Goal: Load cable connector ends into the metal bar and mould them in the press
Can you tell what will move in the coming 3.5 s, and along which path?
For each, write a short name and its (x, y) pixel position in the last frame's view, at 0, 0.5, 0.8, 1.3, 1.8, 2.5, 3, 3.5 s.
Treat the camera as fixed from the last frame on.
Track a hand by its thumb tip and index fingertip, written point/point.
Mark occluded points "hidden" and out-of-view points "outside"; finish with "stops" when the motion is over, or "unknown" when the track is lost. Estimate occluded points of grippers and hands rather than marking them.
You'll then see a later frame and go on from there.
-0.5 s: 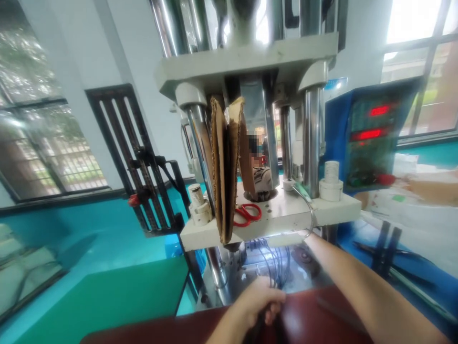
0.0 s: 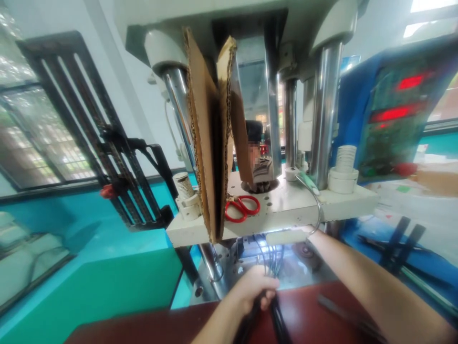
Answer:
left hand: (279, 286)/(273, 287) (274, 263)/(267, 250) (269, 262)/(271, 246) (246, 238)/(248, 235) (248, 231)/(247, 235) (287, 249)/(284, 230) (268, 242)/(264, 230) (266, 253)/(264, 235)

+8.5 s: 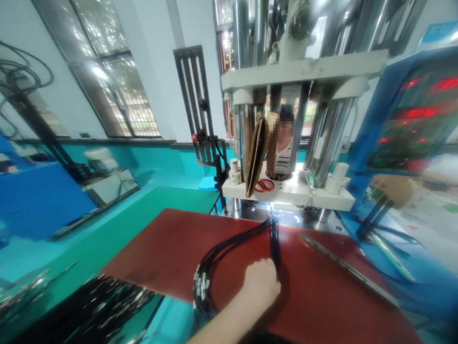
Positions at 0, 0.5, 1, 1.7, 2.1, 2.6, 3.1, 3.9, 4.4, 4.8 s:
slotted metal bar: (347, 269) (347, 269) (347, 269) (347, 269) (347, 269) (347, 269) (337, 278) (306, 272) stops
bunch of black cables with connectors: (276, 260) (273, 291) (298, 318) (289, 305) (297, 296) (294, 283) (288, 283) (297, 301) (279, 282) (283, 287)
left hand: (278, 285)/(271, 269) (275, 319)/(276, 299) (288, 320)/(286, 311) (298, 304)/(298, 306) (307, 294)/(305, 303) (308, 279)/(303, 288) (305, 285)/(294, 290) (315, 308)/(310, 315) (295, 272)/(294, 285) (292, 284)/(290, 287)

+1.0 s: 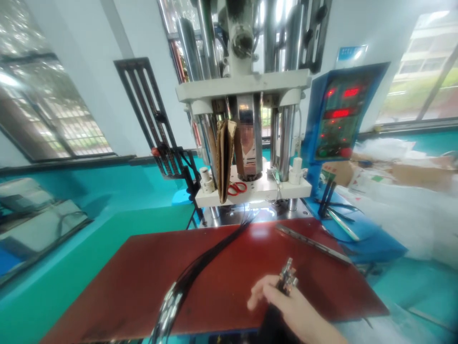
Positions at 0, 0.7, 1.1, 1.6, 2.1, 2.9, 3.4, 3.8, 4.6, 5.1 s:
slotted metal bar: (313, 244) (313, 244) (313, 244) (313, 244) (309, 255) (282, 258) (284, 256) (283, 256) (283, 257) (276, 257)
bunch of black cables with connectors: (278, 301) (273, 293) (277, 283) (274, 271) (269, 274) (278, 287) (261, 275) (265, 279) (274, 285) (272, 284)
left hand: (272, 307)/(270, 300) (279, 289)/(281, 291) (285, 277)/(285, 287) (284, 264)/(282, 274) (282, 270)/(275, 278) (293, 287)/(290, 295) (273, 262)/(274, 274) (272, 273)/(271, 277) (285, 278)/(284, 291) (285, 278)/(284, 292)
right hand: (265, 285)/(256, 295) (280, 251)/(267, 257) (272, 243)/(262, 240) (279, 240)/(267, 235) (320, 276)/(318, 277) (290, 269)/(287, 285) (292, 268)/(286, 279) (291, 268)/(285, 277) (292, 271)/(286, 280) (286, 274)/(281, 282)

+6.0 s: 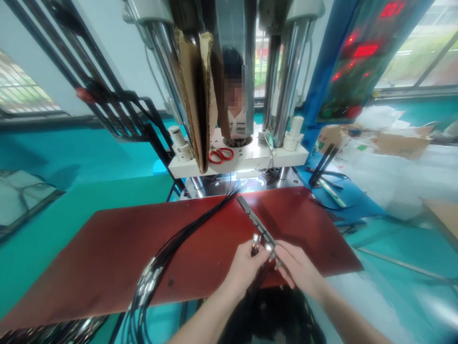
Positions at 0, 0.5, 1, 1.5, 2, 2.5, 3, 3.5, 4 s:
bunch of black cables with connectors: (258, 258) (256, 262) (256, 263) (257, 265) (256, 267) (248, 268) (254, 268) (250, 270) (246, 268)
left hand: (269, 249)/(262, 256) (262, 239)/(260, 248) (265, 238)/(259, 246) (268, 241)/(259, 251) (266, 244)/(260, 250) (240, 236)/(237, 242) (259, 241)/(251, 250) (256, 243)/(248, 248) (230, 225)/(237, 230)
right hand: (275, 246)/(274, 262) (271, 246)/(269, 259) (277, 243)/(270, 232) (275, 245)/(267, 234) (274, 247)/(267, 235) (275, 244)/(268, 235) (275, 248)/(266, 237) (273, 251)/(265, 239) (276, 245)/(268, 236)

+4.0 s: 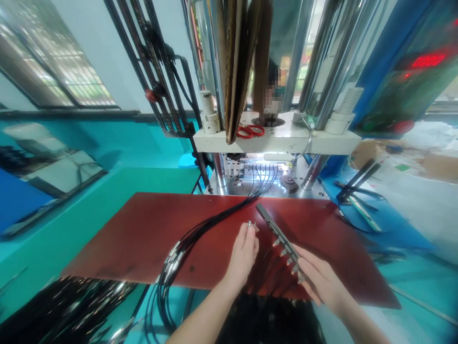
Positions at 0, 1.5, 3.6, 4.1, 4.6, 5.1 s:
slotted metal bar: (265, 165) (265, 165) hidden hidden (266, 178) (291, 190)
bunch of black cables with connectors: (206, 225) (206, 225) (255, 197) (253, 196) (274, 216) (294, 236)
whitish plastic moulding runner: hidden hidden hidden hidden (263, 183) (296, 197)
left hand: (253, 226)/(258, 233) (261, 237)/(260, 244) (248, 207)/(248, 200) (247, 204)/(251, 199) (280, 207)/(291, 210) (308, 241)/(306, 253)

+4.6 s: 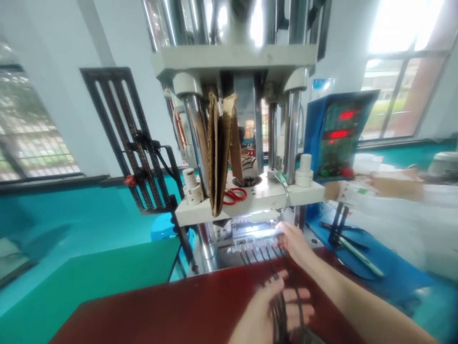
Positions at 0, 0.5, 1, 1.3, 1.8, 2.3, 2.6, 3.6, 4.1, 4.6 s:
slotted metal bar: (256, 238) (287, 250) (335, 281) (341, 299) stops
bunch of black cables with connectors: (278, 301) (315, 339) outside outside outside outside outside outside outside outside
whitish plastic moulding runner: (254, 247) (292, 261) (316, 288) (318, 289) (360, 296) hidden hidden hidden hidden hidden
left hand: (280, 280)/(293, 278) (324, 330)/outside outside outside unknown
right hand: (278, 224)/(277, 228) (319, 240)/(316, 243) (369, 282)/(364, 282) (379, 320)/(371, 314) (392, 289)/(388, 300) outside outside (248, 284)/(256, 288) (213, 276)/(220, 281) (212, 281)/(211, 289)

